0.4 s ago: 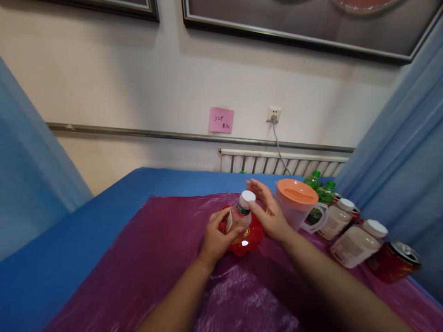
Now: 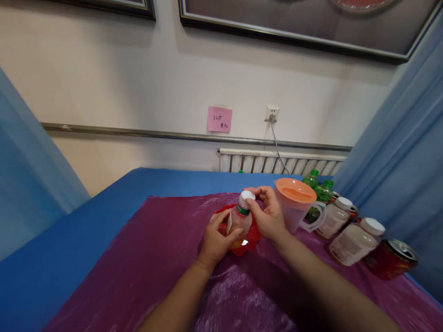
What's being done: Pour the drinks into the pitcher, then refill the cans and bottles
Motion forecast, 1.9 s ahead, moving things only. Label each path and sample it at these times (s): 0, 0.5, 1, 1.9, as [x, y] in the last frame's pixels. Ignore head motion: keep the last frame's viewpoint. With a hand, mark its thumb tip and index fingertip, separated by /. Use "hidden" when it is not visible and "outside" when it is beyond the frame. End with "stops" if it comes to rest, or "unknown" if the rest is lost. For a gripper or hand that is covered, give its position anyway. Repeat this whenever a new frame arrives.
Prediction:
clear plastic bottle with white cap and green label: [240, 220] [240, 220] [276, 235] [389, 259]
left hand: [239, 230]/[233, 211] [240, 227]/[230, 209] [245, 232]/[239, 209] [233, 213]/[228, 201]
right hand: [247, 199]/[253, 194] [237, 207]/[247, 189] [273, 231]/[276, 220] [382, 240]/[400, 245]

